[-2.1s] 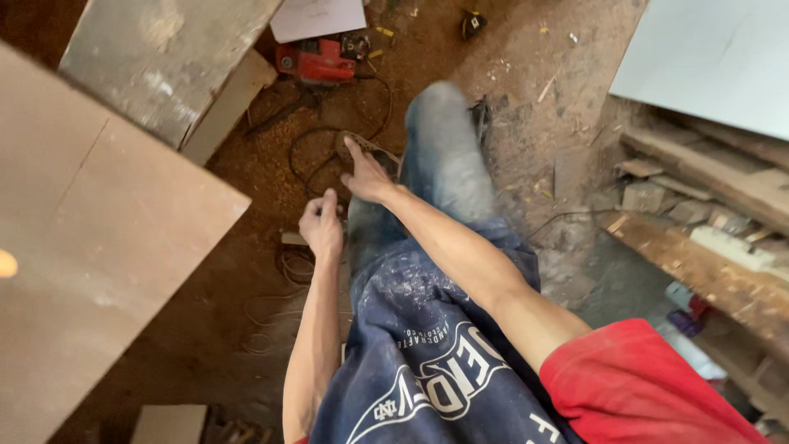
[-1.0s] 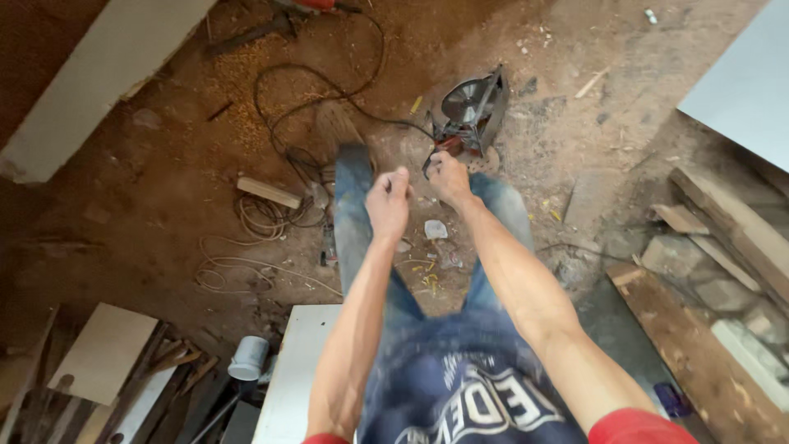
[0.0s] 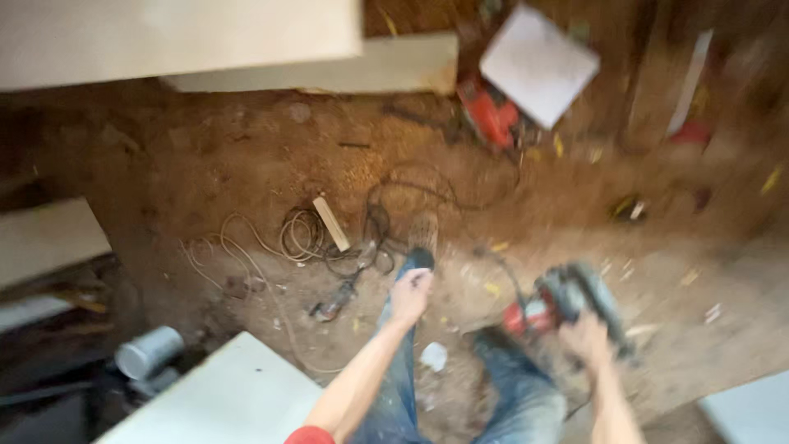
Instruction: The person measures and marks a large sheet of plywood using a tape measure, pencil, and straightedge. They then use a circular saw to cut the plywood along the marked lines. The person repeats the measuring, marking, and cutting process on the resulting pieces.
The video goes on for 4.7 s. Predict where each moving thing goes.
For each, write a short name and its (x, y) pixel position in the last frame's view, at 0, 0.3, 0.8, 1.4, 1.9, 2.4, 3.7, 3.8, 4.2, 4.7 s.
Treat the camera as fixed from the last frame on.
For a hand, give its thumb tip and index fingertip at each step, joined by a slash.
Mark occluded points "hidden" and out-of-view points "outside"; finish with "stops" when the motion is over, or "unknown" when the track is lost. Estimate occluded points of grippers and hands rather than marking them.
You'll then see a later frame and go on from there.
red and grey circular saw: (565, 308) (570, 310) outside outside outside outside outside outside outside outside
left hand: (424, 274)/(424, 273) (356, 215)/(366, 217) (296, 92)/(306, 94) (308, 40)/(264, 73) (265, 15)/(213, 25) outside outside outside outside outside
right hand: (563, 324)/(572, 315) (553, 299)/(564, 307) (592, 43)/outside outside outside outside outside outside outside outside

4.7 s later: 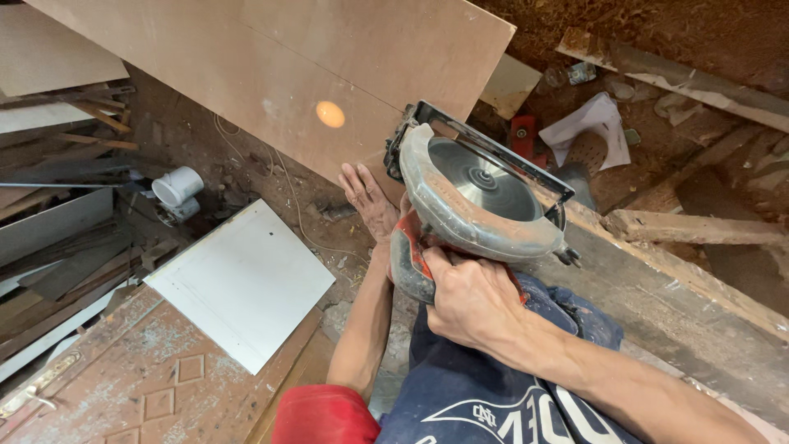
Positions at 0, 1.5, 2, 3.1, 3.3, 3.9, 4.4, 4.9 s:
red and grey circular saw: (469, 202) (442, 186) (434, 180) (416, 167) (411, 165) (403, 159) (390, 150) (382, 147)
left hand: (412, 191)/(358, 167) (390, 189)/(360, 166) (390, 188)/(361, 168) (392, 192)/(360, 167) (397, 193)/(372, 163) (396, 189)/(371, 160) (388, 191)/(367, 169) (394, 188)/(364, 184)
right hand: (437, 294)/(430, 255) (414, 278)/(406, 239) (410, 271)/(398, 234) (382, 258)/(378, 225) (377, 258)/(371, 220) (373, 250)/(365, 216) (364, 243)/(354, 208) (354, 239)/(344, 202)

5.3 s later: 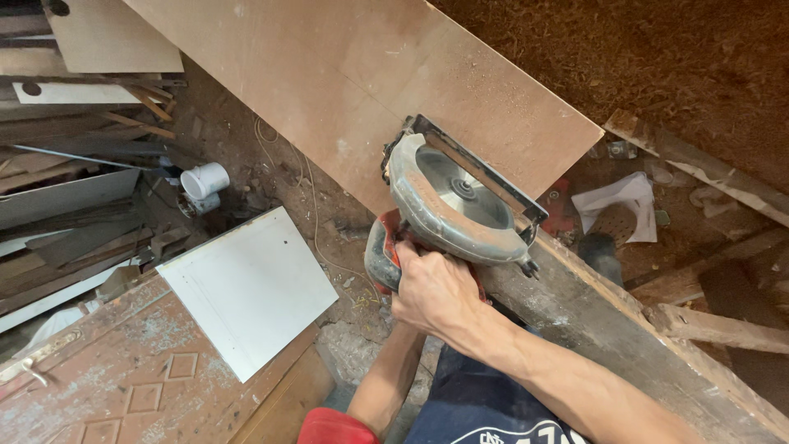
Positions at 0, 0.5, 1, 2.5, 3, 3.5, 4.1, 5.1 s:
red and grey circular saw: (449, 206) (438, 199) (424, 186) (387, 155) (375, 145) (368, 140) (350, 127) (325, 107)
left hand: (446, 247)/(418, 241) (444, 239)/(417, 240) (450, 230)/(411, 233) (471, 252)/(421, 220) (473, 253)/(423, 219) (439, 223)/(396, 200) (437, 209)/(381, 186) (438, 205)/(377, 179)
right hand: (406, 286)/(403, 253) (388, 272)/(394, 243) (365, 259)/(378, 235) (330, 229)/(344, 211) (320, 216)/(332, 198) (312, 212)/(325, 191) (298, 192)/(310, 182) (270, 174)/(287, 163)

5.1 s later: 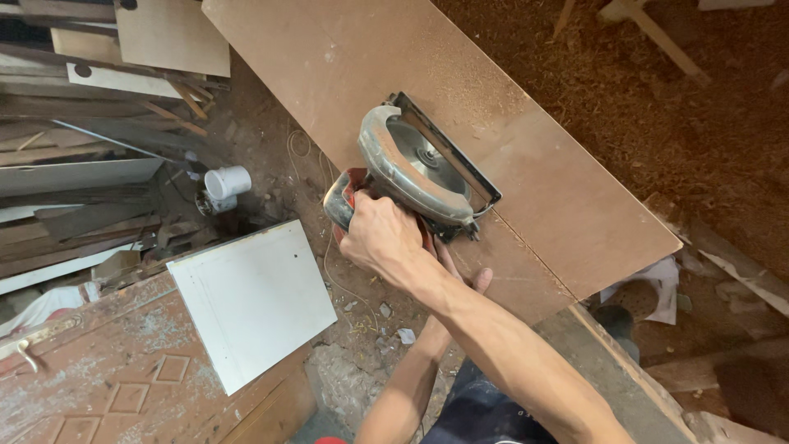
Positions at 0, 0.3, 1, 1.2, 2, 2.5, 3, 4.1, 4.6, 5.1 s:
red and grey circular saw: (409, 170) (403, 164) (389, 149) (385, 144) (371, 129) (365, 147) (359, 155) (315, 171) (335, 146) (380, 129)
left hand: (493, 274)/(433, 235) (492, 276)/(432, 234) (492, 275)/(432, 236) (492, 274)/(432, 236) (490, 272)/(431, 235) (479, 265)/(446, 231) (468, 289)/(472, 265) (336, 171)/(313, 150) (361, 120)/(329, 88) (352, 127)/(324, 92)
right hand: (346, 226)/(361, 215) (341, 220)/(355, 207) (332, 203)/(340, 192) (334, 200)/(337, 185) (315, 187)/(323, 167) (316, 189)/(320, 164) (332, 169)/(337, 149) (319, 189)/(322, 177) (323, 185)/(326, 161) (325, 197)/(334, 167)

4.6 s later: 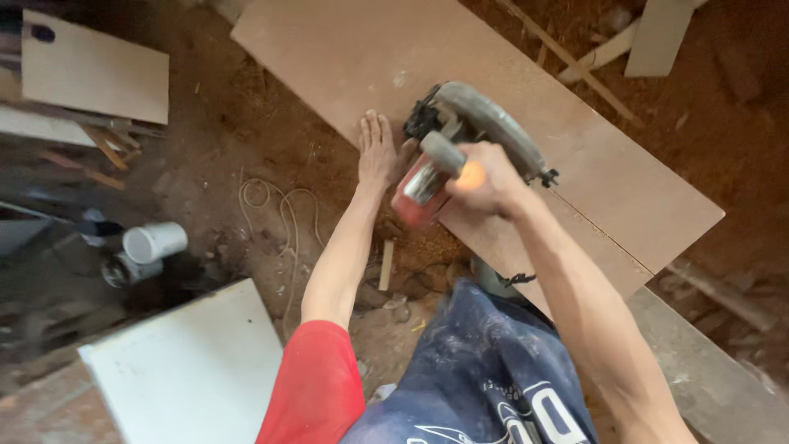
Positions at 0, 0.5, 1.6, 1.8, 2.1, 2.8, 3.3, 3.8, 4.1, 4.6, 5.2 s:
red and grey circular saw: (466, 148) (486, 138) (469, 129) (467, 122) (460, 118) (449, 103) (441, 97) (432, 92) (428, 86) (420, 80) (410, 73)
left hand: (413, 145)/(379, 116) (405, 151)/(378, 118) (404, 151)/(381, 119) (408, 150)/(380, 118) (406, 153)/(372, 122) (400, 148)/(376, 120) (398, 153)/(385, 122) (406, 141)/(388, 116) (382, 135)/(385, 125) (352, 144)/(376, 127) (387, 158)/(378, 157)
right hand: (451, 186)/(447, 166) (451, 199)/(450, 172) (437, 182)/(433, 162) (437, 183)/(431, 161) (431, 178)/(426, 154) (416, 158)/(415, 143) (411, 148)/(406, 133) (402, 141)/(397, 125) (399, 137)/(391, 122) (388, 130)/(382, 113) (377, 120)/(374, 109)

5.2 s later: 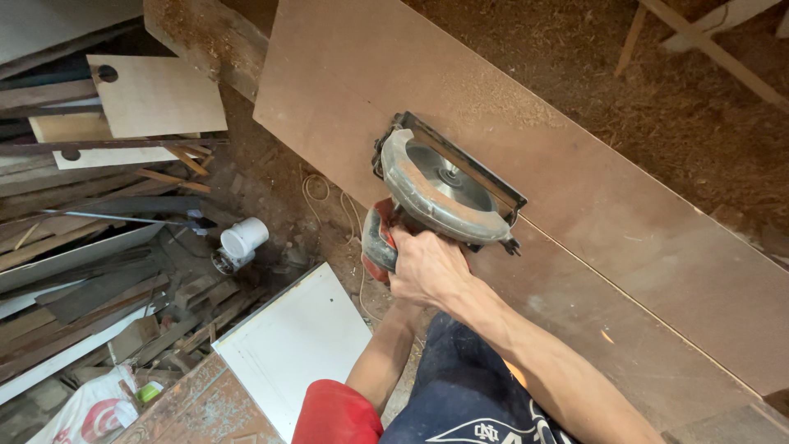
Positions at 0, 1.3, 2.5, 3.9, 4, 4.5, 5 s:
red and grey circular saw: (435, 195) (405, 171) (378, 150) (347, 121) (345, 120) (330, 110) (320, 103)
left hand: (425, 236)/(417, 230) (447, 239)/(432, 232) (460, 242)/(440, 224) (430, 200)/(382, 175) (430, 198)/(380, 172) (428, 195)/(371, 173) (431, 196)/(371, 173)
right hand: (401, 269)/(397, 244) (370, 245)/(372, 221) (338, 221)/(342, 198) (291, 191)/(307, 166) (294, 191)/(304, 169) (279, 180)/(295, 164) (267, 171)/(283, 151)

